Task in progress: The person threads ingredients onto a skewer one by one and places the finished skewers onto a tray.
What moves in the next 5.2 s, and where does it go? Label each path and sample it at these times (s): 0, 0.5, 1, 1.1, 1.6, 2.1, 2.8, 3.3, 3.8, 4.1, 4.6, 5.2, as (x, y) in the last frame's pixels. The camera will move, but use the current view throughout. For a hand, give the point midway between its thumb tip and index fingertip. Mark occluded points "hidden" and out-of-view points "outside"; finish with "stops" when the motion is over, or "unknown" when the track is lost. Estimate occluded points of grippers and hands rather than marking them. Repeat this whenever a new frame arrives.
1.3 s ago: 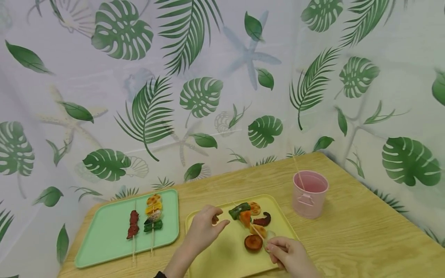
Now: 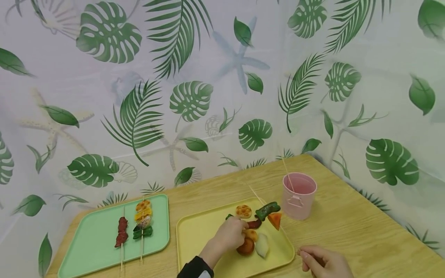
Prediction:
wooden skewer with green pepper and orange piece: (274, 219) (272, 221) (270, 220) (266, 221) (237, 234) (225, 246) (222, 246) (222, 245) (220, 245) (218, 247) stops
yellow grilled potato slice: (251, 234) (250, 235) (236, 222) (227, 215) (189, 208) (184, 207) (177, 203) (180, 204) (181, 207) (181, 208) (179, 208) (178, 205)
left hand: (251, 224) (251, 226) (239, 215) (231, 210) (193, 202) (187, 202) (183, 200) (185, 201) (186, 203) stops
right hand: (301, 242) (298, 244) (295, 243) (291, 242) (267, 254) (260, 261) (253, 259) (254, 261) (252, 260) (250, 262) stops

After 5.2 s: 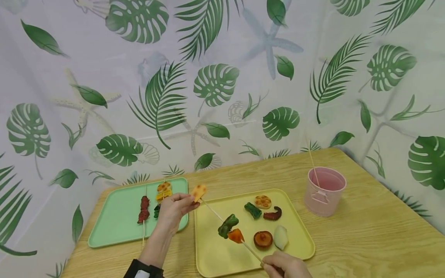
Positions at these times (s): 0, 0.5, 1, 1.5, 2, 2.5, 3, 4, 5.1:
wooden skewer with green pepper and orange piece: (235, 235) (234, 236) (229, 231) (233, 229) (229, 231) (227, 232) (224, 230) (223, 227) (222, 222)
yellow grilled potato slice: (199, 192) (199, 191) (197, 185) (198, 183) (195, 183) (196, 184) (195, 183) (193, 188) (190, 186)
right hand: (266, 254) (264, 255) (258, 250) (261, 249) (256, 251) (255, 252) (252, 248) (259, 248) (253, 248)

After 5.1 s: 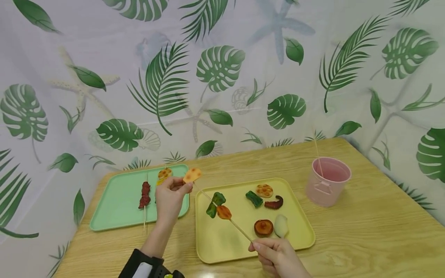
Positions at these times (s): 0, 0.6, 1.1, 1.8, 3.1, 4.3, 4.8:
wooden skewer with green pepper and orange piece: (224, 212) (225, 210) (225, 213) (225, 212) (225, 208) (255, 197) (299, 186)
yellow grilled potato slice: (192, 175) (190, 179) (191, 178) (195, 180) (204, 183) (234, 176) (280, 158)
left hand: (200, 179) (199, 180) (199, 180) (203, 184) (212, 185) (235, 179) (252, 190)
right hand: (255, 238) (262, 230) (260, 238) (257, 233) (255, 230) (281, 220) (321, 215)

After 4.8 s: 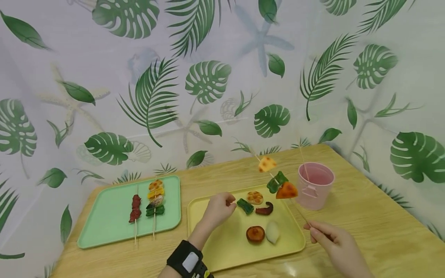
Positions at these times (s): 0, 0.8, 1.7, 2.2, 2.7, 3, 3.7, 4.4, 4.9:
wooden skewer with green pepper and orange piece: (286, 191) (290, 197) (285, 204) (266, 208) (248, 226) (247, 228) (245, 226) (244, 224) (241, 222)
yellow grilled potato slice: (267, 164) (272, 169) (265, 176) (247, 179) (225, 202) (223, 205) (223, 203) (222, 201) (218, 197)
grilled lotus root slice: (254, 198) (257, 198) (259, 202) (226, 187) (193, 185) (191, 184) (198, 184) (201, 185) (205, 188)
left hand: (242, 197) (258, 191) (260, 199) (231, 184) (203, 183) (201, 182) (207, 182) (209, 184) (213, 187)
right hand: (308, 218) (312, 226) (310, 231) (293, 231) (278, 245) (277, 249) (276, 248) (276, 248) (272, 245)

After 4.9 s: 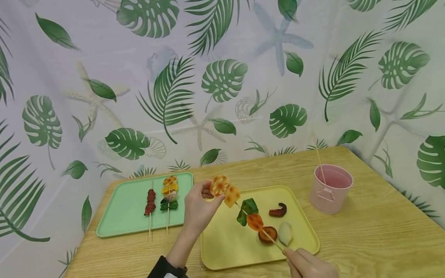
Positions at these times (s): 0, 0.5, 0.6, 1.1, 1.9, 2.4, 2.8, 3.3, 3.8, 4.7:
wooden skewer with green pepper and orange piece: (254, 222) (252, 221) (251, 220) (244, 226) (211, 220) (153, 207) (133, 202) (135, 207) stops
yellow grilled potato slice: (232, 195) (229, 195) (228, 195) (225, 199) (196, 197) (139, 192) (127, 190) (135, 193) (140, 193) (143, 189)
grilled lotus root slice: (219, 185) (216, 185) (216, 185) (213, 189) (185, 192) (127, 188) (123, 184) (133, 187) (140, 187) (144, 183)
left hand: (226, 185) (224, 185) (223, 185) (220, 188) (194, 188) (143, 184) (139, 195) (147, 203) (151, 210) (233, 189)
right hand: (286, 247) (283, 244) (282, 243) (271, 254) (242, 249) (187, 230) (154, 221) (146, 232) unknown

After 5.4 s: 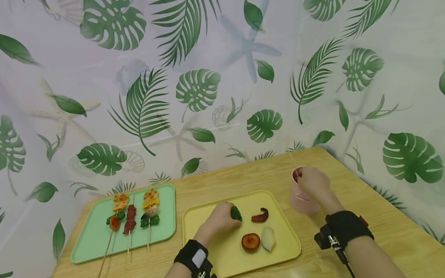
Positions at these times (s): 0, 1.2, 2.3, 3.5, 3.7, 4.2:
green pepper piece: (236, 213) (204, 215) (199, 225) (204, 228) (204, 228) (197, 237)
bare wooden skewer: (294, 165) (260, 229) (234, 239) (239, 236) (238, 238) (230, 253)
left hand: (243, 208) (215, 209) (210, 218) (214, 221) (214, 220) (207, 224)
right hand: (299, 177) (272, 231) (260, 245) (267, 240) (264, 244) (253, 255)

